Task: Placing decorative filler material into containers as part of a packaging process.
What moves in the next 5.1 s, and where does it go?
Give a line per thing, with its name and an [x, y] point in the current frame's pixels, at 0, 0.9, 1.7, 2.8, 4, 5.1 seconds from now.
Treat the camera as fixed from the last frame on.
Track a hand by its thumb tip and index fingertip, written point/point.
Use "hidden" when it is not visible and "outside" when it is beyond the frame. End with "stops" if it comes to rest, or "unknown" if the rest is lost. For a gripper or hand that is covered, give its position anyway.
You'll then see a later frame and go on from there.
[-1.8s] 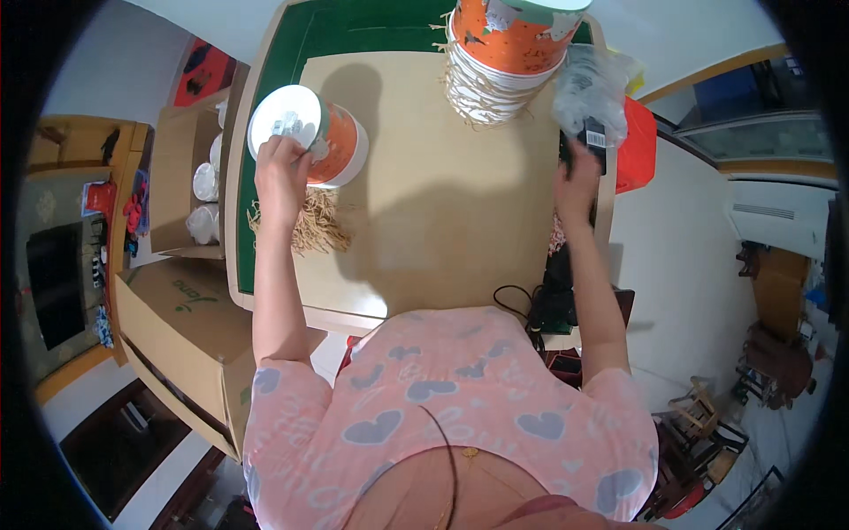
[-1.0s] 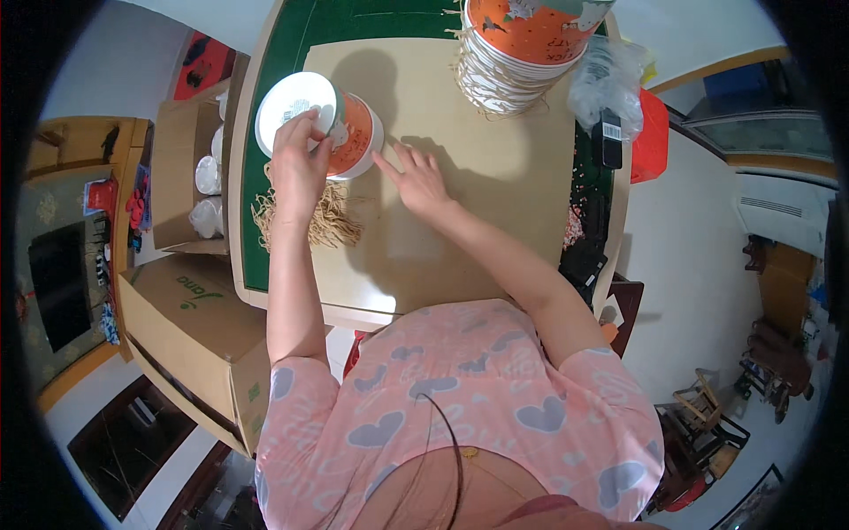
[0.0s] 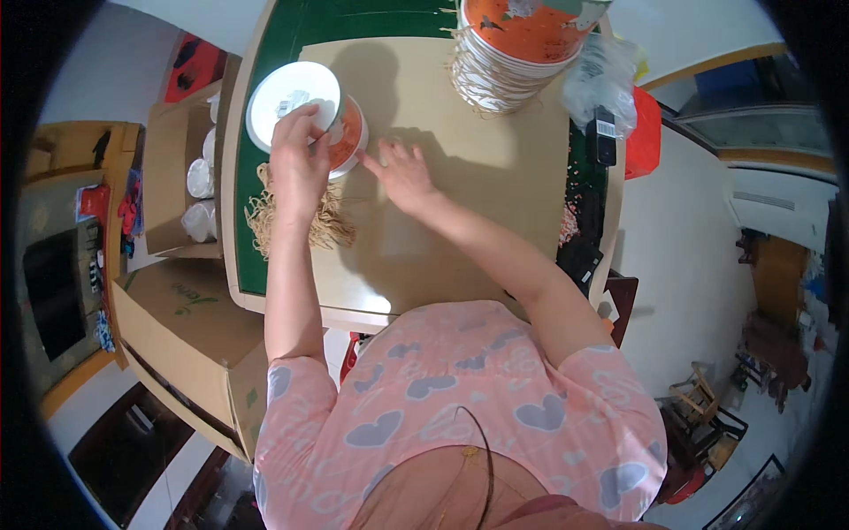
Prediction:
orange Halloween paper bucket with white interior: [305, 115] [254, 266] [446, 238] stops
single strand of tan twine: hidden hidden [324, 242] [424, 315] [444, 304] [448, 310]
left hand: [321, 137]/[316, 135] [166, 203]/[179, 186] [332, 241]/[332, 243] [426, 321]/[427, 314] [441, 303]/[437, 316] [443, 304]/[443, 320]
right hand: [385, 174]/[358, 153] [416, 187]/[414, 141] [524, 226]/[534, 206] [436, 320]/[433, 316] [455, 311]/[453, 296] [459, 314]/[461, 311]

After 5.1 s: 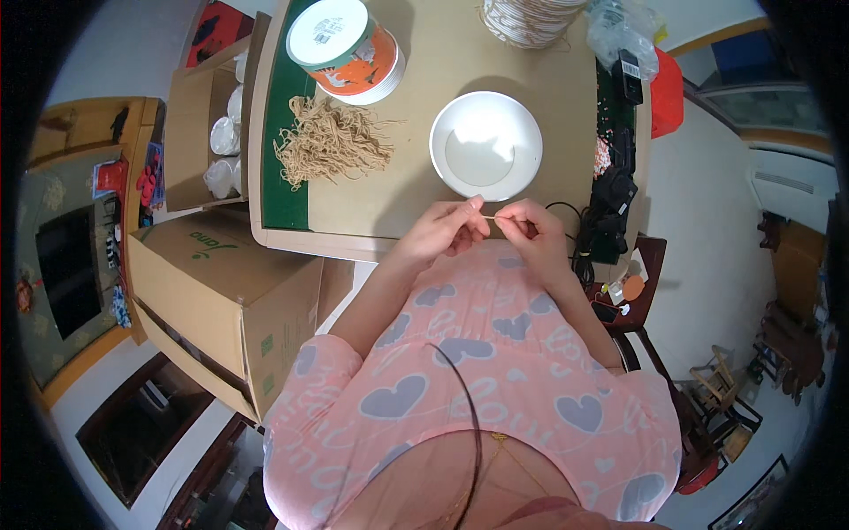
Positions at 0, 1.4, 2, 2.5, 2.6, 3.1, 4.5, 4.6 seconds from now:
single strand of tan twine: [488, 217] [520, 164] [535, 159] [529, 168] [527, 169] [529, 170] [543, 175] [543, 175]
left hand: [484, 208]/[482, 228] [520, 168]/[520, 163] [528, 164]/[530, 155] [522, 169]/[520, 169] [522, 168]/[521, 168] [525, 171]/[522, 152] [540, 177]/[536, 187] [539, 181]/[537, 185]
right hand: [500, 224]/[502, 220] [551, 169]/[553, 168] [542, 163]/[542, 159] [533, 170]/[541, 144] [531, 171]/[536, 141] [531, 175]/[537, 147] [548, 176]/[549, 173] [549, 178]/[550, 176]

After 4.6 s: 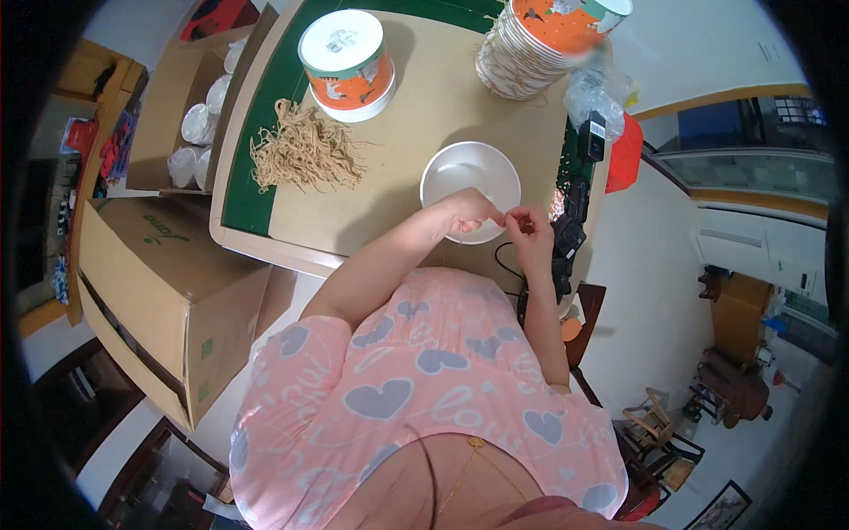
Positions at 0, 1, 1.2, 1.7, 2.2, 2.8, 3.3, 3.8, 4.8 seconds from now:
orange Halloween paper bucket with white interior: [471, 187] [471, 187] [471, 187] [471, 187] [471, 187] [471, 187] [471, 187] [471, 187] [454, 176]
single strand of tan twine: [504, 216] [504, 221] [504, 222] [511, 221] [504, 217] [507, 217] [500, 216] [495, 214] [478, 196]
left hand: [499, 221]/[496, 224] [498, 214]/[497, 216] [498, 214]/[496, 216] [505, 225]/[502, 221] [502, 211]/[501, 214] [498, 226]/[499, 223] [494, 223]/[495, 216] [493, 213]/[492, 211] [478, 198]/[478, 196]
right hand: [509, 219]/[511, 217] [509, 229]/[511, 222] [508, 231]/[510, 226] [512, 223]/[512, 223] [508, 224]/[510, 223] [511, 221]/[509, 219] [505, 225]/[501, 216] [501, 220]/[497, 217] [483, 207]/[488, 196]

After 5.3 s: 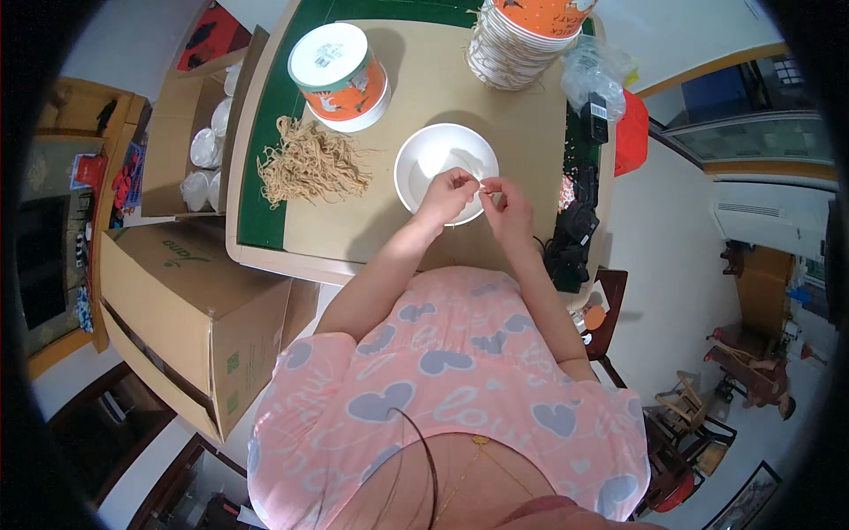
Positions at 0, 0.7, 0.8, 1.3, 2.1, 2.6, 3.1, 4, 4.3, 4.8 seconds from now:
single strand of tan twine: [479, 188] [484, 194] [483, 196] [476, 199] [471, 195] [469, 193] [474, 195] [475, 194] [477, 194] [484, 216]
left hand: [475, 184]/[475, 185] [478, 199]/[485, 190] [478, 200]/[483, 193] [477, 200]/[478, 193] [459, 193]/[462, 189] [462, 187]/[461, 184] [470, 194]/[471, 188] [471, 193]/[469, 191] [469, 194]/[467, 190] [478, 220]/[479, 221]
right hand: [483, 197]/[487, 182] [487, 199]/[500, 168] [487, 199]/[500, 167] [488, 199]/[497, 169] [478, 201]/[481, 198] [477, 202]/[480, 198] [480, 199]/[483, 198] [483, 200]/[485, 199] [481, 201]/[485, 199] [490, 220]/[495, 215]

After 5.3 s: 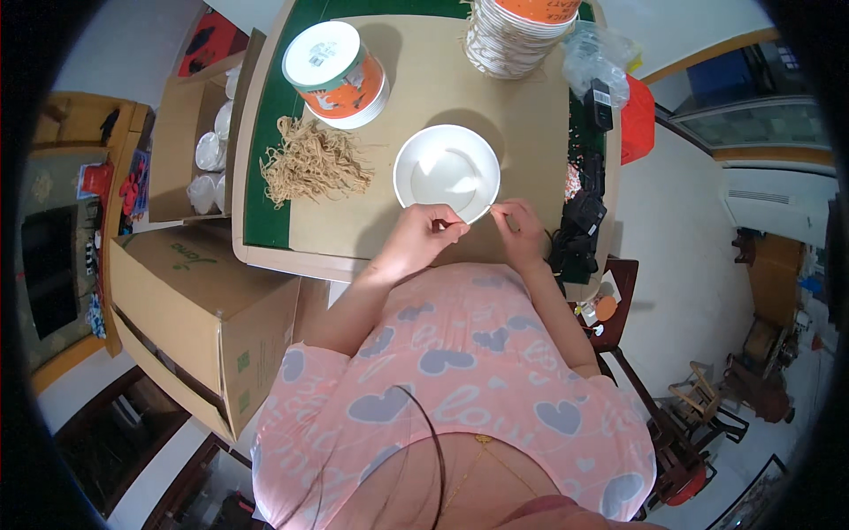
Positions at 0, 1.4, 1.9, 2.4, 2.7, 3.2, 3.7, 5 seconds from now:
orange Halloween paper bucket with white interior: [446, 176] [446, 176] [446, 176] [446, 176] [446, 176] [451, 159] [460, 154] [446, 175]
single strand of tan twine: [479, 217] [440, 212] [449, 189] [456, 195] [457, 197] [472, 221] [456, 176] [480, 197]
left hand: [458, 226]/[459, 227] [435, 210]/[447, 217] [469, 223]/[472, 212] [449, 213]/[454, 215] [467, 226]/[460, 244] [461, 208]/[472, 190] [459, 184]/[472, 163] [479, 201]/[478, 195]
right hand: [496, 213]/[498, 208] [524, 202]/[516, 189] [480, 241]/[481, 193] [482, 238]/[483, 241] [475, 243]/[477, 242] [494, 219]/[495, 218] [482, 177]/[486, 177] [486, 205]/[491, 201]

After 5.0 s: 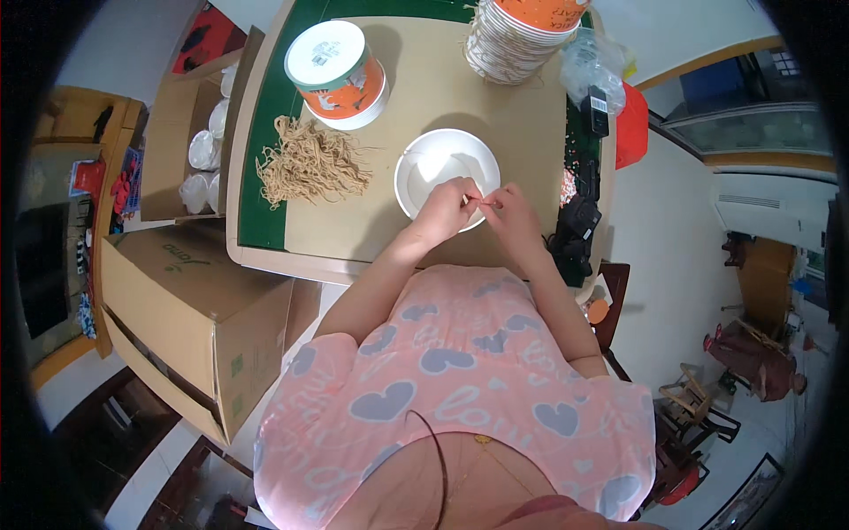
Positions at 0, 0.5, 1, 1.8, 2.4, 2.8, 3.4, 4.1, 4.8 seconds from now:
left hand: [478, 204]/[477, 197] [434, 173]/[433, 154] [489, 210]/[488, 205] [482, 205]/[480, 206] [478, 205]/[475, 205] [466, 215]/[483, 209] [481, 202]/[482, 207] stops
right hand: [484, 208]/[490, 204] [485, 206]/[492, 204] [490, 200]/[488, 200] [501, 198]/[504, 193] [492, 206]/[495, 203] [493, 202]/[495, 200] [491, 205]/[493, 203] [488, 219]/[485, 205] [485, 211]/[489, 209]

